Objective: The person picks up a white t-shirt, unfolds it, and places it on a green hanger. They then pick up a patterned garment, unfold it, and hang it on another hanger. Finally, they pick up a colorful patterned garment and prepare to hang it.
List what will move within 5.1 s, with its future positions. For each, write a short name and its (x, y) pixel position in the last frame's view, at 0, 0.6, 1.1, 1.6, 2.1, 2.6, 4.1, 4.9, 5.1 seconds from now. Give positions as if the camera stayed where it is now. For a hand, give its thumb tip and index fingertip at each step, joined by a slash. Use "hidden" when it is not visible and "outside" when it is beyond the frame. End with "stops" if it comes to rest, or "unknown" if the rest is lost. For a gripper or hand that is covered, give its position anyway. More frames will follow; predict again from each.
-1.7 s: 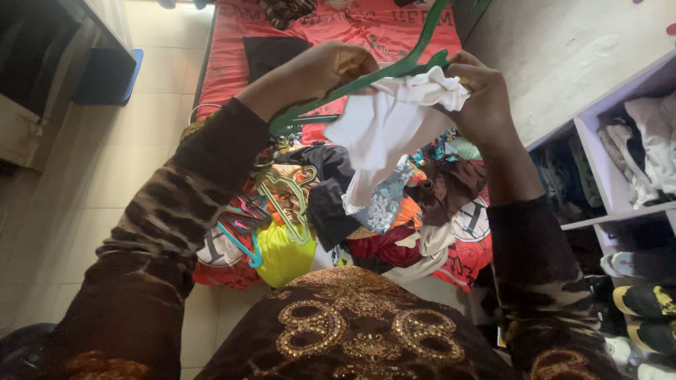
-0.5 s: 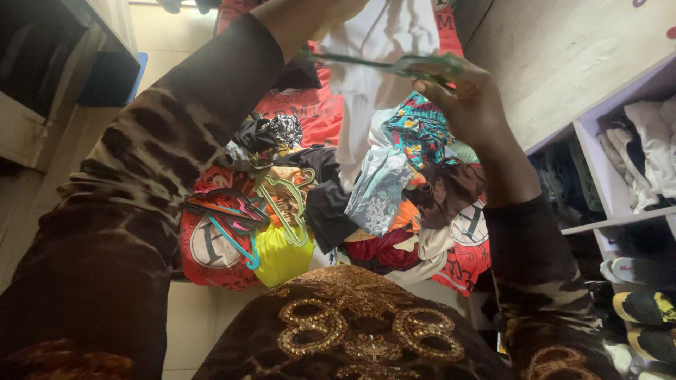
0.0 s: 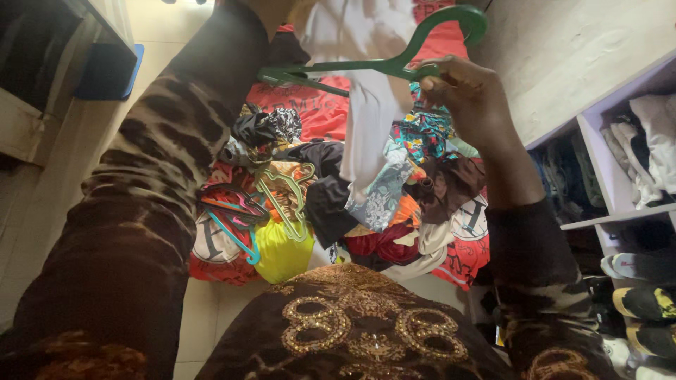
white t-shirt: (377, 99) (377, 145) (380, 137) (388, 141) (394, 135) (384, 139) (349, 85) (342, 112) (346, 128)
dark green plastic hanger: (393, 70) (402, 74) (413, 82) (422, 87) (422, 79) (425, 80) (410, 62) (395, 65) (390, 69)
right hand: (425, 81)/(418, 77) (425, 80)/(430, 88) (436, 90)/(436, 94) (448, 96)/(446, 99) (441, 87)/(440, 89) (449, 86)/(446, 88) (431, 64)/(431, 75) (411, 69)/(409, 77) (408, 74)/(407, 81)

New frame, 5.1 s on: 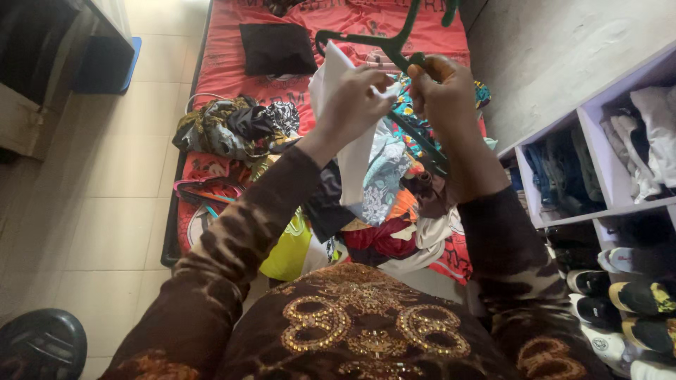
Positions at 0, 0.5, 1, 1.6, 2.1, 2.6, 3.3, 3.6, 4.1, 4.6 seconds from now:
white t-shirt: (349, 121) (364, 100) (368, 124) (380, 125) (368, 130) (367, 121) (359, 112) (364, 101) (354, 117) (269, 101)
dark green plastic hanger: (394, 61) (423, 53) (435, 68) (443, 70) (442, 81) (448, 66) (436, 24) (424, 22) (385, 37) (303, 28)
left hand: (387, 96)/(382, 85) (323, 70)/(321, 43) (330, 77)/(333, 66) (344, 96)/(349, 85) (336, 70)/(349, 59) (319, 78)/(333, 66) (350, 69)/(346, 64) (338, 65)/(338, 56) (317, 79)/(314, 64) (253, 130)/(246, 105)
right hand: (412, 66)/(410, 74) (456, 53)/(456, 65) (471, 69)/(467, 78) (484, 71)/(479, 77) (486, 75)/(481, 85) (490, 66)/(485, 76) (412, 85)/(415, 91) (412, 79)/(415, 79) (423, 39)/(437, 25) (339, 43)/(336, 38)

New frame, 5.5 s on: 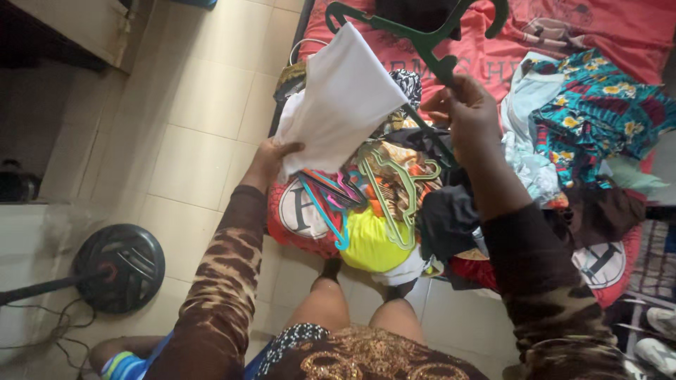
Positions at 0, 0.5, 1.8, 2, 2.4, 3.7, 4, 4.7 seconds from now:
white t-shirt: (338, 102) (328, 95) (318, 98) (307, 96) stops
dark green plastic hanger: (418, 57) (390, 62) (363, 92) (354, 93) stops
grey and teal floral garment: (526, 158) (526, 158) (526, 158) (526, 158) (489, 170) (546, 167) (500, 156) (450, 213)
left hand: (301, 148)/(300, 140) (280, 110)/(276, 99) (287, 122)/(275, 112) (299, 131)/(289, 121) (342, 161)/(339, 150) (472, 129)/(481, 143) (468, 125)/(480, 138) (501, 168)/(510, 175)
right hand: (445, 90)/(441, 80) (398, 75)/(396, 71) (375, 103)/(377, 96) (395, 114)/(400, 106) (463, 171)/(488, 178) (648, 268)/(640, 245) (560, 256)/(549, 248) (585, 197)/(555, 182)

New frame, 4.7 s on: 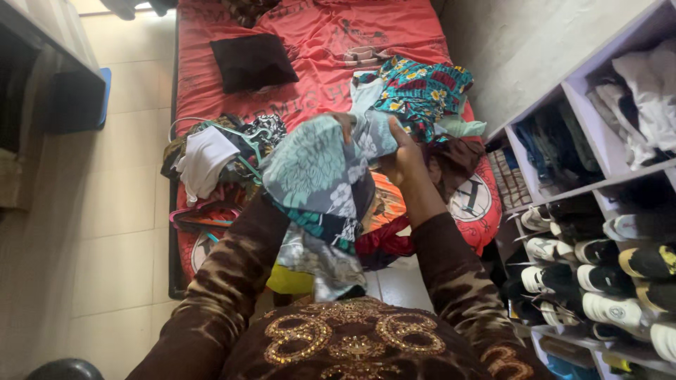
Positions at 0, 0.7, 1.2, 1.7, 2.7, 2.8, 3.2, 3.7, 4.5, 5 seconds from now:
grey and teal floral garment: (322, 185) (347, 134) (367, 129) (388, 125) (388, 129) (381, 136) (367, 171) (366, 155) (397, 147) (385, 128)
left hand: (322, 121)/(342, 128) (313, 74)/(322, 42) (328, 75)/(343, 67) (368, 102)/(362, 98) (378, 134)/(384, 129) (378, 133)/(380, 131) (354, 104)/(360, 97) (349, 90)/(353, 88) (315, 74)/(314, 76) (238, 40)/(245, 45)
right hand: (395, 118)/(375, 119) (375, 125)/(367, 104) (401, 82)/(392, 62) (452, 48)/(442, 39) (446, 54)/(443, 60) (427, 61)/(425, 67) (365, 130)/(381, 127) (409, 108)/(408, 107) (489, 63)/(482, 63) (560, 74)/(556, 71)

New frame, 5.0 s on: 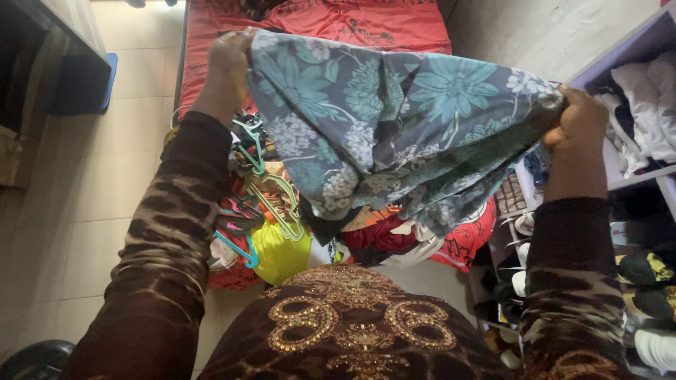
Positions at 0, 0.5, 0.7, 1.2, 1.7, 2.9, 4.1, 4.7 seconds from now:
grey and teal floral garment: (391, 127) (371, 132) (371, 112) (384, 98) (383, 98) (388, 108) (375, 134) (376, 141)
left hand: (251, 30)/(258, 36) (251, 50)/(248, 48) (197, 40)/(205, 16) (160, 22)/(165, 7) (148, 16)/(150, 9) outside (380, 57)/(390, 44) (393, 70)/(394, 50)
right hand: (565, 83)/(560, 80) (534, 118)/(539, 95) (578, 104)/(582, 85) (626, 68)/(619, 55) (629, 73)/(621, 64) (646, 106)/(639, 103) (442, 38)/(435, 26) (417, 44)/(418, 36)

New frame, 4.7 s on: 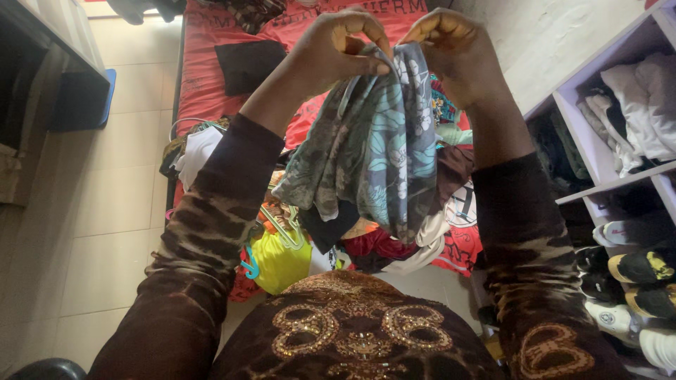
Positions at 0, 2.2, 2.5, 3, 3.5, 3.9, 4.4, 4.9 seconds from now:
grey and teal floral garment: (372, 142) (393, 91) (402, 97) (407, 108) (411, 111) (403, 112) (349, 164) (352, 163)
right hand: (408, 47)/(409, 39) (569, 28)/(570, 13) (572, 36)/(571, 25) (589, 41)/(590, 36) (583, 36)/(586, 30) (527, 49)/(535, 37) (387, 125)/(392, 93) (392, 127)/(390, 112)

